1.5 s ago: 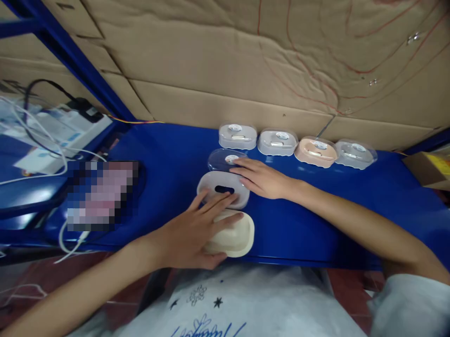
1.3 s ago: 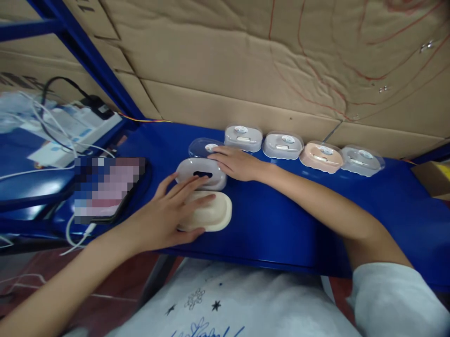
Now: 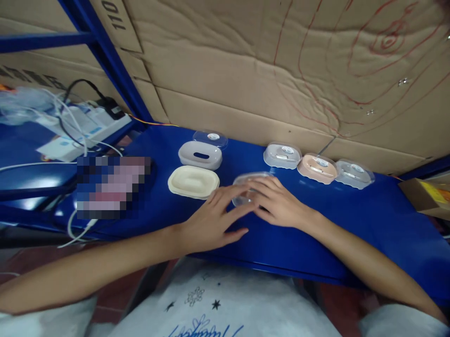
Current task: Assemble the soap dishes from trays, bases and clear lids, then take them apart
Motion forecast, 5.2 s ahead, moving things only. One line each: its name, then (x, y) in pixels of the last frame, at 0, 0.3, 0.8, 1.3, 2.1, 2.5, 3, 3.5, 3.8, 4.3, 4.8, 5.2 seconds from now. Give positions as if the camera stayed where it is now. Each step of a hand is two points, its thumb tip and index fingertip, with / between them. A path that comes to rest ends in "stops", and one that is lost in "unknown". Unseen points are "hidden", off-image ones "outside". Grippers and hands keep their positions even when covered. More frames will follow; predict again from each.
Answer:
clear soap dish lid: (253, 183) (261, 204) (268, 181) (242, 158) (241, 149) stops
gray slotted soap tray: (252, 191) (259, 211) (253, 201) (242, 237) (236, 227) (239, 224) (258, 188) (256, 187) (256, 186) (237, 168) stops
cream soap dish base: hidden hidden hidden hidden hidden hidden (240, 229) (243, 230) (243, 231) (237, 206) (239, 200) (236, 197)
left hand: (243, 225)/(258, 205) (256, 230)/(260, 182) (238, 215)/(250, 179) (231, 277)/(234, 234) (227, 253)/(235, 205) (225, 252)/(233, 204) (224, 250)/(234, 205) (226, 252)/(237, 224) (225, 244)/(229, 237) (220, 221)/(226, 215) (228, 242)/(237, 224) (229, 240)/(237, 219)
right hand: (251, 207)/(237, 194) (260, 227)/(252, 196) (264, 200)/(263, 176) (234, 171)/(236, 153) (243, 253)/(237, 225) (244, 255)/(239, 227) (257, 208)/(262, 185) (254, 205)/(256, 183) (266, 203)/(265, 199) (262, 199)/(254, 191) (271, 185)/(266, 174) (281, 176)/(288, 158)

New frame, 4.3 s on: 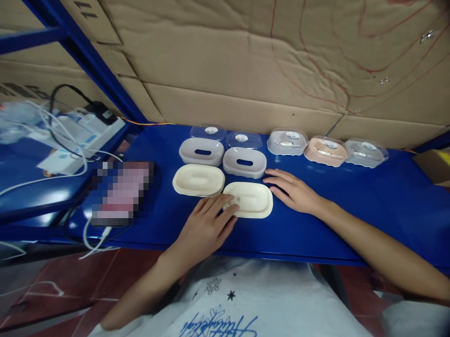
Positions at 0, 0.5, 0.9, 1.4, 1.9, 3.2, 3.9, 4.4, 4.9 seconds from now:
cream soap dish base: (247, 199) (249, 193) (246, 191) stops
clear soap dish lid: (288, 138) (288, 138) (288, 138) (291, 154) (282, 177) (290, 156) (285, 158) (282, 144) (282, 144)
gray slotted soap tray: (287, 145) (287, 145) (287, 146) (289, 162) (278, 183) (257, 239) stops
left hand: (232, 216)/(238, 210) (243, 236)/(250, 217) (244, 234)/(249, 212) (241, 231)/(248, 212) (244, 247)/(241, 199) (240, 278)/(256, 215) (241, 278)/(258, 219) unknown
right hand: (272, 190)/(263, 183) (280, 175)/(273, 164) (289, 164)/(294, 145) (287, 163)/(299, 146) (276, 208)/(282, 176) (285, 170)/(289, 150) (285, 173)/(284, 176) (282, 175)/(276, 167) (263, 278)/(242, 237)

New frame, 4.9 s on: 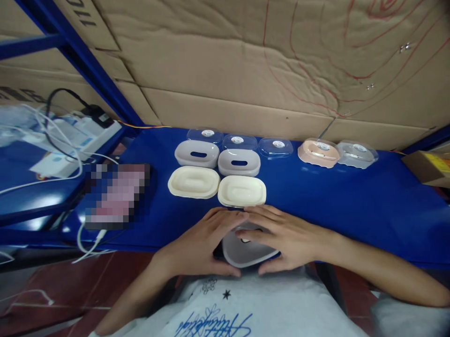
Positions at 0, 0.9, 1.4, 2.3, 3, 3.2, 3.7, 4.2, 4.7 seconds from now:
gray slotted soap tray: (251, 242) (251, 236) (252, 235) (289, 169) (285, 167) stops
cream soap dish base: hidden hidden hidden (254, 239) (258, 238) (262, 237) (290, 225) (301, 197) (290, 192)
left hand: (240, 279)/(252, 214) (236, 256)/(252, 216) (238, 266)/(246, 213) (234, 261)/(254, 224) (228, 251)/(250, 231) (236, 252)/(250, 228) (235, 248)/(250, 225) (236, 248)/(250, 228) (237, 248)/(249, 230)
right hand: (258, 278)/(237, 238) (253, 267)/(244, 235) (254, 269)/(247, 236) (291, 185)/(281, 167) (299, 179)/(295, 159) (291, 199)/(280, 182) (292, 229)/(283, 226) (297, 198)/(289, 194) (300, 178)/(287, 172)

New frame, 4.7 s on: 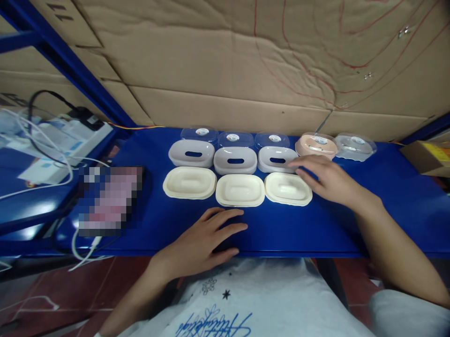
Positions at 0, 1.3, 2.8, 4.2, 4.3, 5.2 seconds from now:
clear soap dish lid: (317, 142) (309, 149) (318, 145) (307, 143) (303, 141) (301, 143)
peach slotted soap tray: (316, 149) (303, 155) (254, 233) stops
left hand: (236, 247)/(248, 229) (239, 261)/(233, 202) (238, 260)/(253, 222) (239, 263)/(253, 222) (239, 263)/(254, 223) (241, 273)/(250, 217)
right hand: (297, 174)/(284, 168) (300, 177)/(308, 135) (311, 155)/(317, 139) (312, 155)/(310, 154) (311, 155)/(308, 154) (267, 267)/(242, 216)

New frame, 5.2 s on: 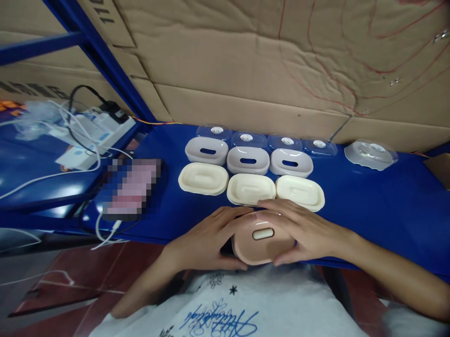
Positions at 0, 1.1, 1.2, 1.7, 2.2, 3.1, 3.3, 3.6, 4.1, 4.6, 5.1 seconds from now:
peach slotted soap tray: (264, 236) (263, 232) (265, 230) (353, 167) (348, 167) (335, 168) stops
cream soap dish base: hidden hidden hidden (261, 231) (264, 235) (261, 239) (292, 228) (317, 214) (348, 196) stops
left hand: (248, 271)/(261, 217) (246, 260)/(259, 217) (245, 258)/(255, 212) (245, 257)/(258, 211) (245, 258)/(260, 222) (247, 266)/(260, 223) (246, 274)/(258, 217) (246, 259)/(259, 217) (245, 251)/(259, 227) stops
right hand: (275, 269)/(253, 215) (271, 263)/(253, 220) (274, 263)/(257, 220) (350, 174)/(354, 153) unknown

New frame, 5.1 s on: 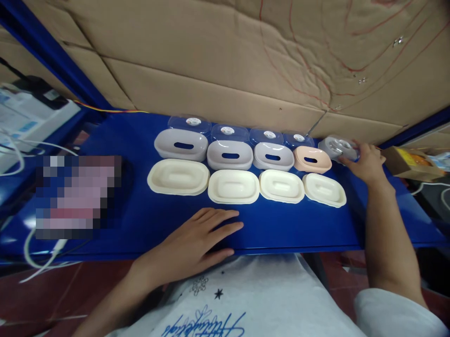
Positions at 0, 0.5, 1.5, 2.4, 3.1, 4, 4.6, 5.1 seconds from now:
clear soap dish lid: (341, 145) (343, 146) (253, 227) (370, 135) (329, 146) (333, 145) stops
gray slotted soap tray: (338, 152) (340, 153) (251, 233) (257, 227) (259, 231) (270, 228) (353, 140) (358, 172)
left hand: (231, 248)/(244, 227) (231, 250)/(246, 219) (234, 262)/(241, 207) (228, 257)/(243, 214) (226, 251)/(242, 214) (227, 250)/(238, 210) (225, 243)/(239, 209) (226, 244)/(241, 213)
right hand: (338, 156)/(351, 141) (334, 156)/(355, 144) (265, 257)/(253, 210) (343, 147)/(369, 129) (333, 157)/(336, 148) (256, 262)/(244, 213) (327, 160)/(337, 136) (346, 178)/(350, 160)

